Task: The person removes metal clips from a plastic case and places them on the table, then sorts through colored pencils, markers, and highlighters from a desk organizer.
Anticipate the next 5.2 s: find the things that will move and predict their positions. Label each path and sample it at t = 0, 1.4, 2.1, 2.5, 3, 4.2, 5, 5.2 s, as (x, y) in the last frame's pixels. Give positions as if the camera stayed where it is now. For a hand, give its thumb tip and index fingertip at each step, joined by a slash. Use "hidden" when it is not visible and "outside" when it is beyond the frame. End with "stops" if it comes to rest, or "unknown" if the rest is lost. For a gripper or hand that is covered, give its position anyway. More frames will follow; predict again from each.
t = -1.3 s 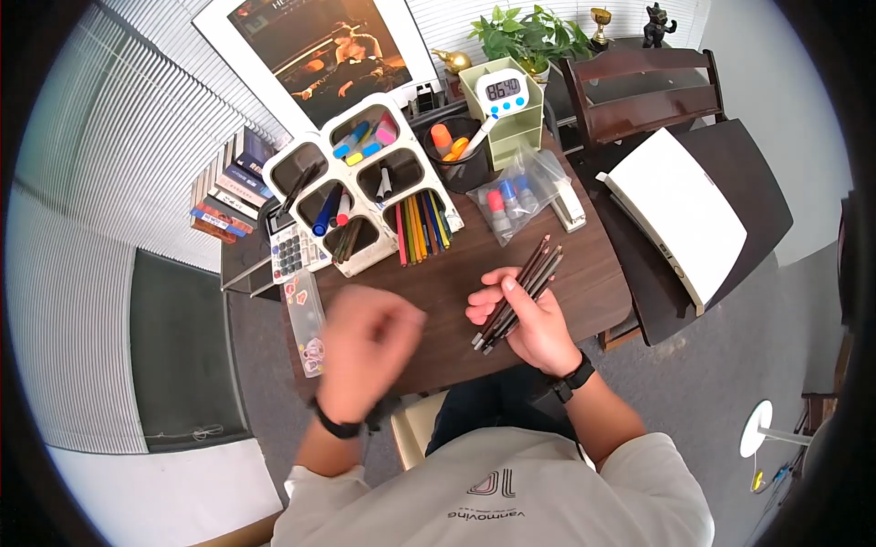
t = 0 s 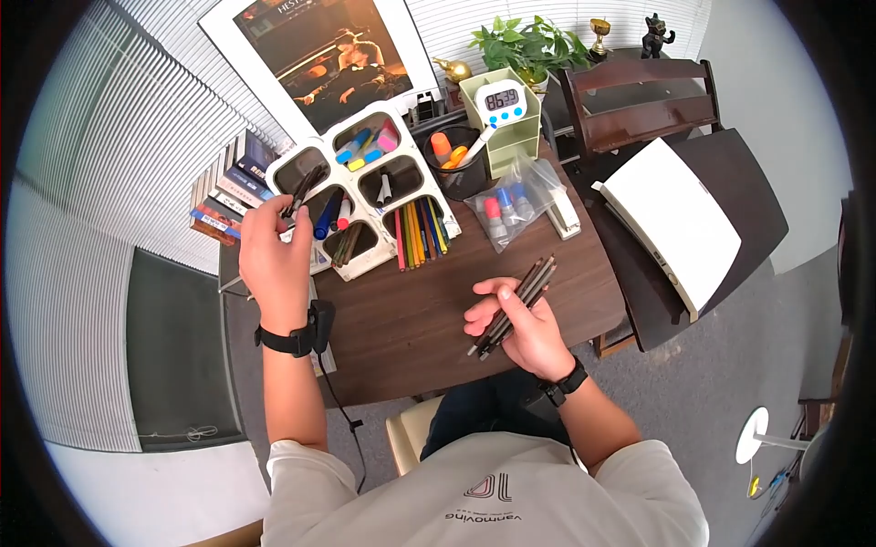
bunch of dark pencils: (513, 308) (515, 310) (516, 311) (509, 311) (511, 317) (511, 327) stops
left hand: (299, 211)/(285, 201) (230, 315)/(219, 315) (339, 241)/(329, 225) (458, 343)/(457, 331) (261, 274)/(249, 260) (315, 332)/(307, 320) (453, 321)/(438, 308) (484, 368)/(479, 354)
right hand: (505, 285)/(478, 287) (514, 280)/(473, 277) (516, 280)/(475, 278) (520, 279)/(470, 286) (510, 286)/(465, 301) (529, 279)/(469, 293) stops

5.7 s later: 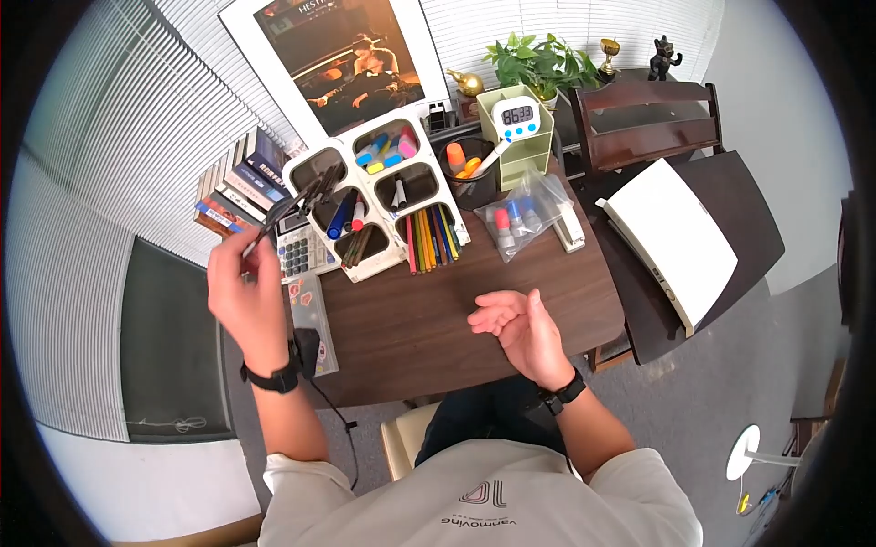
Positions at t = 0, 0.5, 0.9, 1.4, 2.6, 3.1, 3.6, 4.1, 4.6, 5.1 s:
bunch of dark pencils: (283, 213) (318, 187) stops
red and white marker: (359, 215) (359, 215) (359, 215) (359, 221) (473, 313) (469, 311) (494, 309) (505, 294) (467, 316) (328, 240)
black marker: hidden hidden hidden hidden (496, 305) (487, 310) (473, 313) (488, 313) stops
blue marker: (342, 215) (342, 215) (342, 215) hidden (507, 324) (503, 318) (511, 319) (512, 314) (506, 319) (506, 322)
left hand: (260, 242)/(252, 230) (295, 249)/(284, 223) (359, 237)/(353, 206) (357, 226)/(357, 204) (454, 344)/(463, 323) (471, 347)/(466, 325) (470, 350)/(466, 331) (480, 354)/(473, 328) (459, 349)/(460, 341) (327, 234)/(314, 254)

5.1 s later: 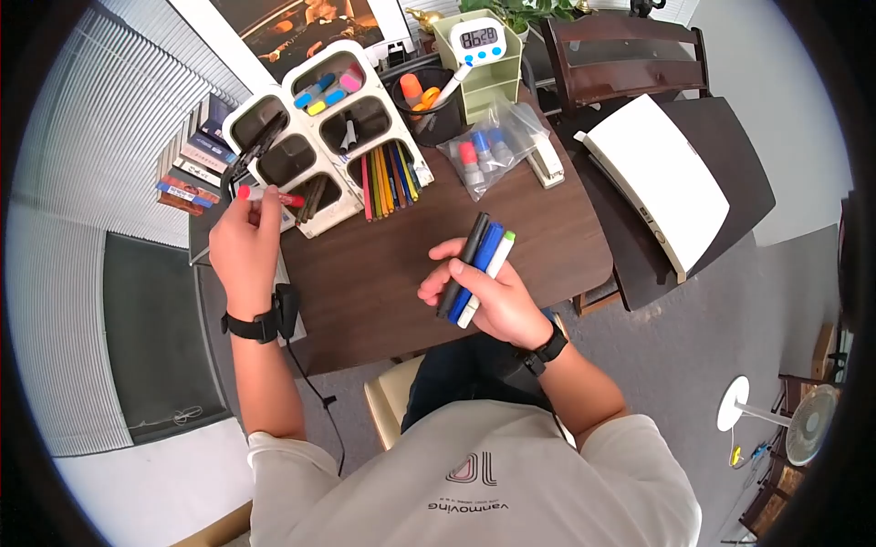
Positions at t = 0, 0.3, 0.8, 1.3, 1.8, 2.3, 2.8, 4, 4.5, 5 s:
red and white marker: (271, 196) (256, 179) (282, 173) stops
black marker: (463, 263) (461, 263) (460, 263) (455, 263) (271, 213) (288, 167) (288, 167) hidden hidden hidden
blue marker: (476, 271) (474, 271) (474, 272) (475, 272) (467, 279) (470, 280) (451, 288) (289, 169) stops
white marker with green tip: (487, 278) (485, 277) (485, 278) (483, 279) (479, 285) (480, 284) (479, 289) (485, 285) (284, 201) (300, 168)
left hand: (271, 190)/(262, 214) (256, 180)/(250, 193) (289, 195)/(273, 221) (430, 318)/(424, 304) (260, 255)/(258, 273) (310, 221)/(295, 246) (410, 322)/(399, 300) (455, 334)/(444, 323) (279, 243)/(270, 264) (309, 218)/(297, 213)
right hand: (455, 263)/(434, 252) (452, 265)/(432, 253) (450, 267)/(430, 256) (450, 264)/(426, 248) (444, 273)/(418, 264) (449, 270)/(421, 264) (455, 270)/(422, 283) (480, 248)/(427, 265) stops

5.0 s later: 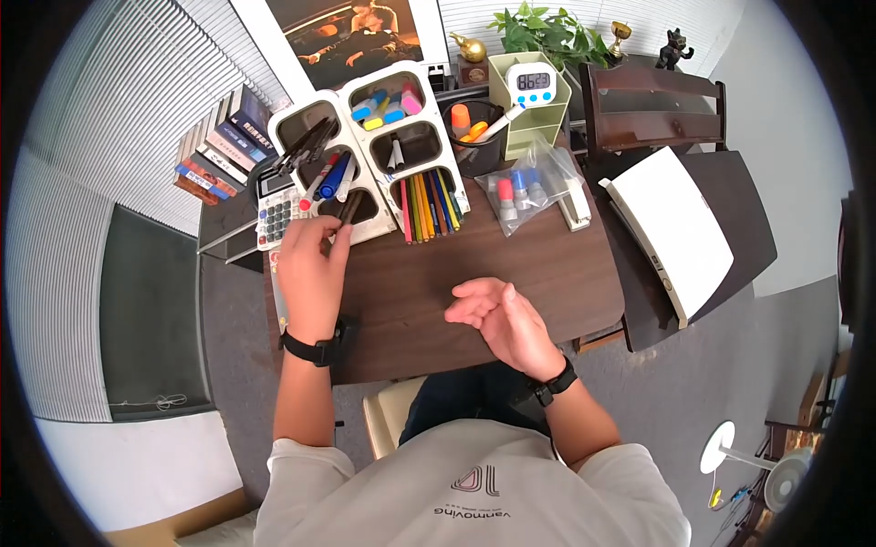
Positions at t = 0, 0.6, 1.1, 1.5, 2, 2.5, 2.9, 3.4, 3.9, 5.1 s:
bunch of wood-colored pencils: (350, 209) (351, 208) (463, 315) (477, 311) (460, 306) (467, 314) (464, 315) (473, 312) (477, 312) (349, 213)
left hand: (347, 231)/(335, 224) (350, 231)/(344, 213) (419, 329)/(427, 318) (446, 336)/(449, 323) (436, 331)/(450, 343) (333, 263)/(353, 284) (337, 240)/(363, 239) (398, 340)/(409, 350) (338, 227)/(360, 238) (371, 241)/(402, 245)
right hand: (510, 282)/(459, 287) (508, 285)/(457, 290) (453, 333)/(435, 319) (450, 331)/(445, 317) (449, 327)/(446, 323) (453, 325)/(446, 319) (450, 326)/(445, 321) (459, 319)/(448, 321) (464, 317)/(453, 324) (463, 321)/(443, 310)

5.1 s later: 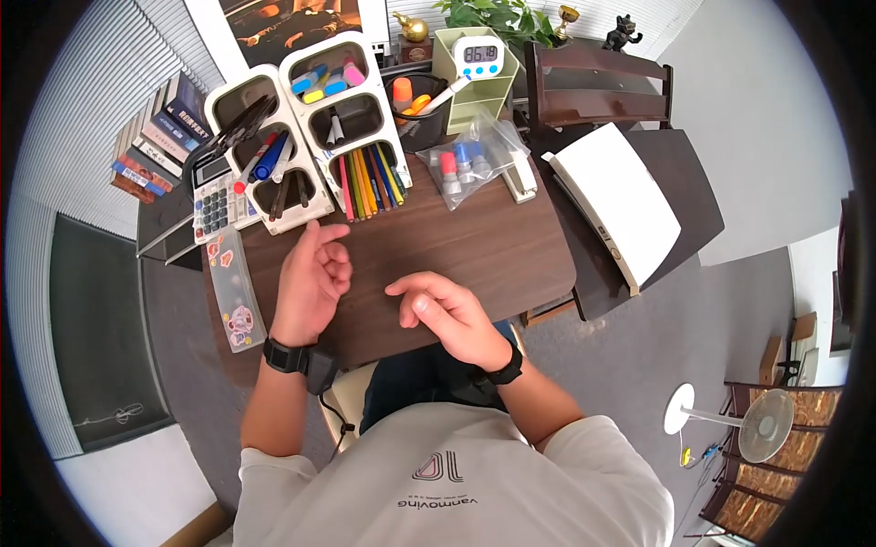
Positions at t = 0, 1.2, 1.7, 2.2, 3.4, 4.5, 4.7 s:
bunch of colored pencils: (368, 181) (456, 258) (435, 250) (426, 260) (359, 260) (349, 275) (355, 279)
olive green pencil: hidden hidden hidden hidden (382, 252) (352, 189) (352, 189)
pink pencil: (345, 189) (475, 270) (447, 264) (450, 272) (370, 253) (364, 271) (369, 268)
light yellow pencil: hidden (478, 260) (448, 252) hidden (360, 254) (355, 268) (359, 265)
left hand: (312, 222)/(344, 226) (437, 306)/(432, 277) (416, 277)/(422, 286) (422, 318)/(439, 304) (354, 241)/(373, 238) (350, 264)/(367, 252) (362, 266)/(377, 253)
right hand: (415, 300)/(392, 290) (443, 257)/(422, 249) (416, 258)/(397, 261) (402, 282)/(386, 279) (425, 291)/(421, 269) (380, 268)/(388, 240) (399, 314)/(411, 300)

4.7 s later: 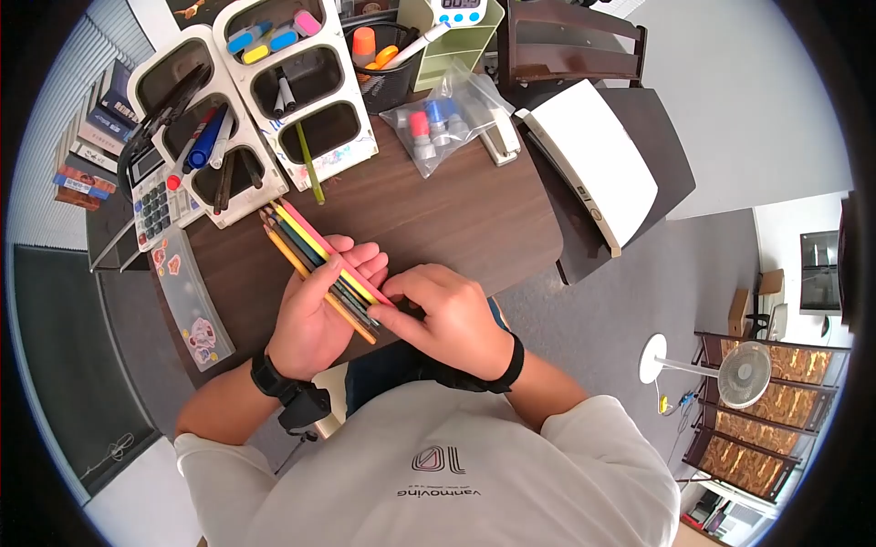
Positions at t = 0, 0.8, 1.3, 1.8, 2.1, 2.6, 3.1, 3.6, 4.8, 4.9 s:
pink pencil: (337, 254) (319, 149) (315, 157) stops
light yellow pencil: (326, 254) (342, 252) (339, 253) (339, 241) (409, 244) (330, 157) (318, 158) stops
dark teal pencil: hidden hidden (337, 267) (341, 265) (346, 255) (342, 258) (337, 256) (359, 258) (328, 167) (328, 167)
dark brown pencil: hidden hidden hidden hidden hidden hidden hidden (349, 271) (327, 246) (324, 246)
right hand: (380, 308)/(392, 291) (352, 214)/(344, 178) (350, 223)/(335, 182) (393, 292)/(403, 282) (479, 251)/(491, 231) (355, 218)/(352, 179) (366, 253)/(365, 226) (407, 280)/(412, 266) (365, 226)/(366, 186) (371, 267)/(375, 235)

